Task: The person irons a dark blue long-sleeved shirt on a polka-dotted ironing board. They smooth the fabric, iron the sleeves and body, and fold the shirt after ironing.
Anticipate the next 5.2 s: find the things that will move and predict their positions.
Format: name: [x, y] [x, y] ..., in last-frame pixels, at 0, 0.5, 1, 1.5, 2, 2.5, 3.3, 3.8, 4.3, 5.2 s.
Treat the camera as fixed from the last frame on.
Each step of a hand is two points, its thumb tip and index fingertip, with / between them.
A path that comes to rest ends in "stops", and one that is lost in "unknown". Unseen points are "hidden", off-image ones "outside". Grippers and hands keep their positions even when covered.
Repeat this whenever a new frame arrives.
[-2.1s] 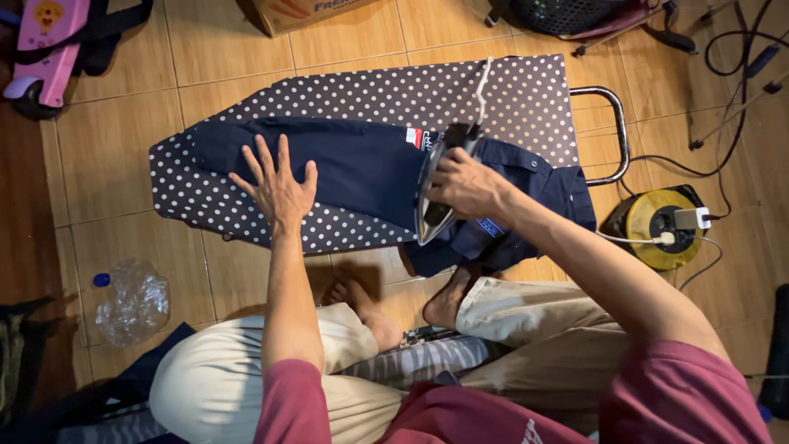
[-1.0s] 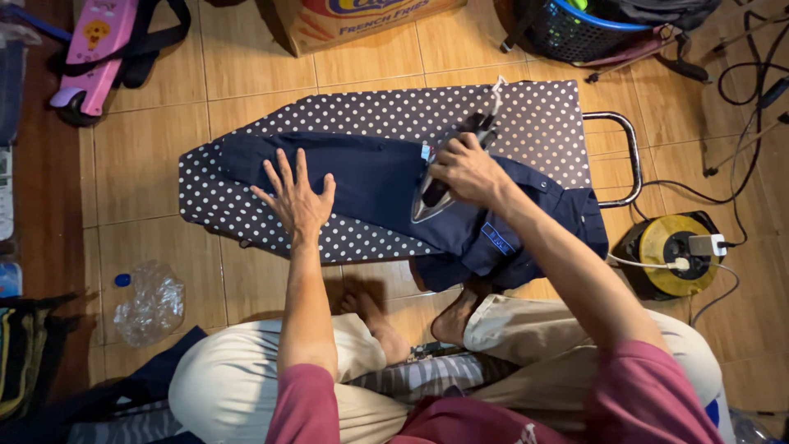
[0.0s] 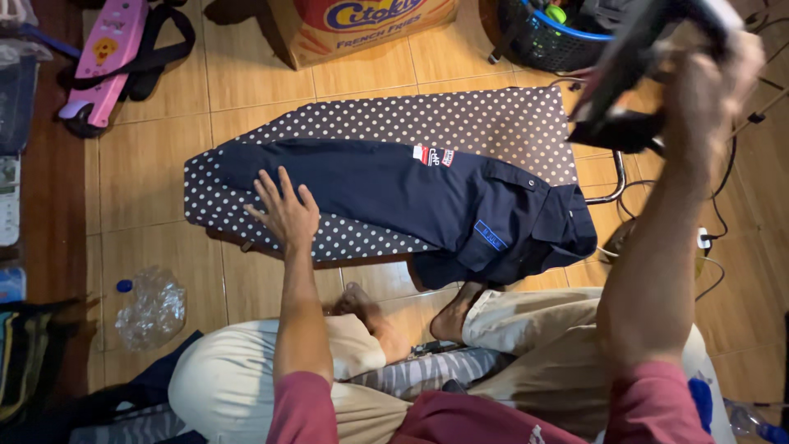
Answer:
black and silver clothes iron: [647, 76] [780, 122] [496, 203] [403, 190] [405, 187] [371, 221] [323, 202] [376, 202] [382, 207] [293, 221]
left hand: [303, 188]/[280, 168] [299, 189]/[278, 170] [295, 188]/[270, 167] [314, 177]/[294, 153] [286, 163]/[265, 141] [220, 178]/[205, 177] [205, 179]/[199, 179] [306, 182]/[290, 155] [226, 152]/[204, 134] [204, 175]/[201, 183]
right hand: [692, 61]/[705, 32] outside [520, 183]/[525, 183] [404, 161]/[420, 163] [407, 152]/[422, 152] [362, 215]/[373, 202] [307, 196]/[321, 181] [372, 182]/[385, 180] [375, 183]/[391, 179] [270, 214]/[285, 198]

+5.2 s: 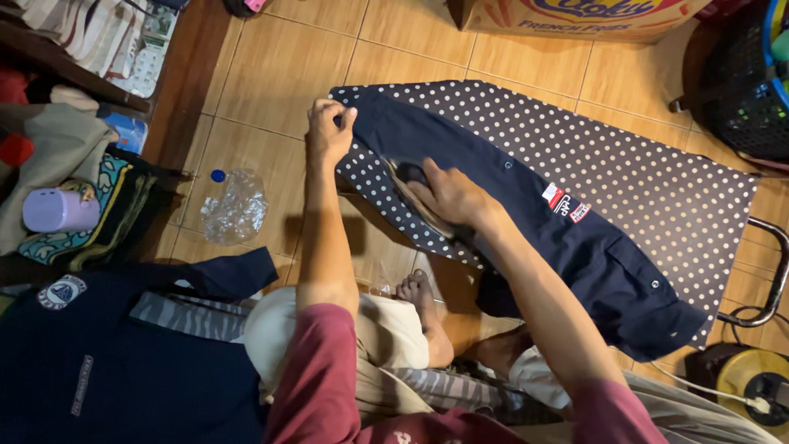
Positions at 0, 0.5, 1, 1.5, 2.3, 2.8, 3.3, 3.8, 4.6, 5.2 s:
black and silver clothes iron: [425, 200] [463, 230] [453, 219] [425, 196] [389, 144] [368, 148] [376, 141] [408, 144] [446, 183] [457, 178]
left hand: [354, 111]/[346, 118] [353, 108]/[344, 115] [353, 109]/[345, 114] [352, 106]/[343, 113] [324, 106]/[329, 98] [311, 110]/[312, 100] [330, 111]/[328, 105] [343, 116]/[341, 114] [341, 115]/[340, 109] [391, 126]/[389, 96]
right hand: [410, 184]/[426, 173] [459, 222]/[474, 208] [447, 210]/[462, 197] [416, 183]/[434, 169] [375, 123]/[401, 107] [350, 130]/[373, 119] [361, 119]/[388, 111] [398, 116]/[427, 106] [442, 158]/[465, 159] [455, 149]/[478, 151]

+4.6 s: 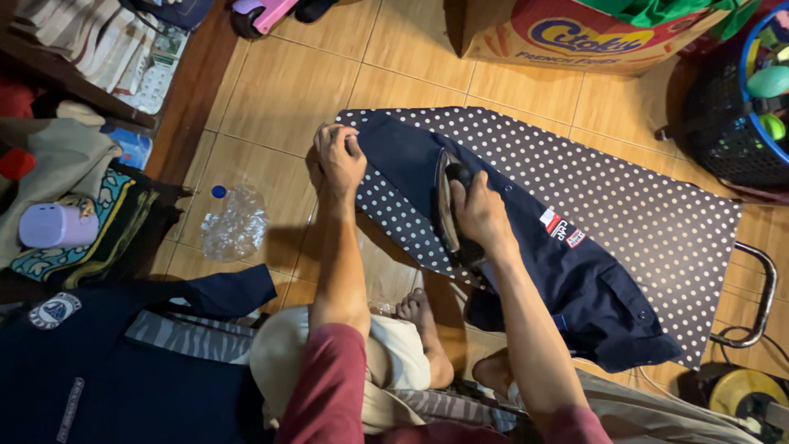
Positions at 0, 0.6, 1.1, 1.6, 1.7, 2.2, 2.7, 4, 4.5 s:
black and silver clothes iron: [456, 207] [465, 202] [474, 218] [482, 242] [497, 255] [523, 250] [553, 260] [772, 287] [765, 271]
left hand: [352, 136]/[352, 130] [401, 149]/[400, 119] [403, 148]/[401, 118] [404, 149]/[402, 117] [404, 149]/[403, 119] [442, 170]/[439, 137] [395, 155]/[382, 128] [649, 322]/[644, 295] [657, 327]/[653, 319]
right hand: [453, 184]/[475, 184] [465, 174]/[487, 176] [478, 185]/[504, 185] [485, 224]/[504, 228] [501, 240]/[520, 243] [534, 219]/[551, 224] [578, 231]/[590, 241] [775, 313]/outside [754, 299]/[778, 316]

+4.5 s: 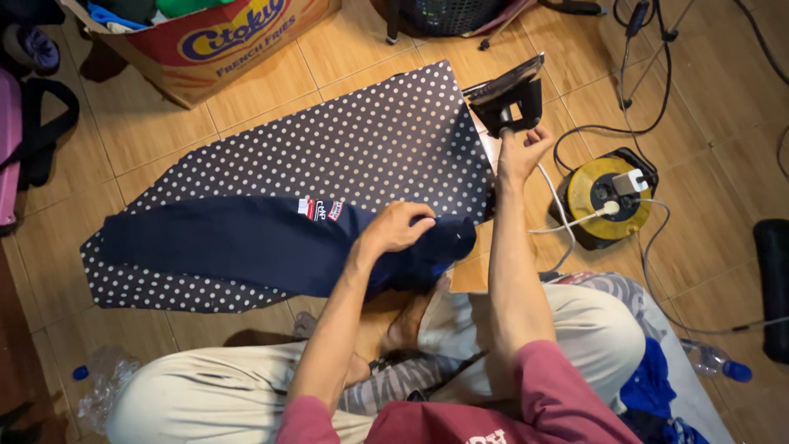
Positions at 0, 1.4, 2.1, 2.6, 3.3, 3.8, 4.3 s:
black and silver clothes iron: [507, 99] [511, 114] stops
dark blue long-sleeved shirt: [314, 247] [306, 282] [308, 282] [247, 271] [261, 266] [298, 240] [339, 206]
left hand: [433, 222]/[433, 216] [120, 260]/[107, 255] [320, 269]/[315, 250] [155, 208]/[151, 201] [131, 230]/[117, 213] [71, 293]/[53, 246] [170, 200]/[171, 221]
right hand: [510, 128]/[534, 127] [420, 239]/[422, 223] [460, 185]/[460, 163] [321, 280]/[339, 226] [395, 282]/[397, 267] [490, 104]/[493, 95] [394, 163]/[404, 136]

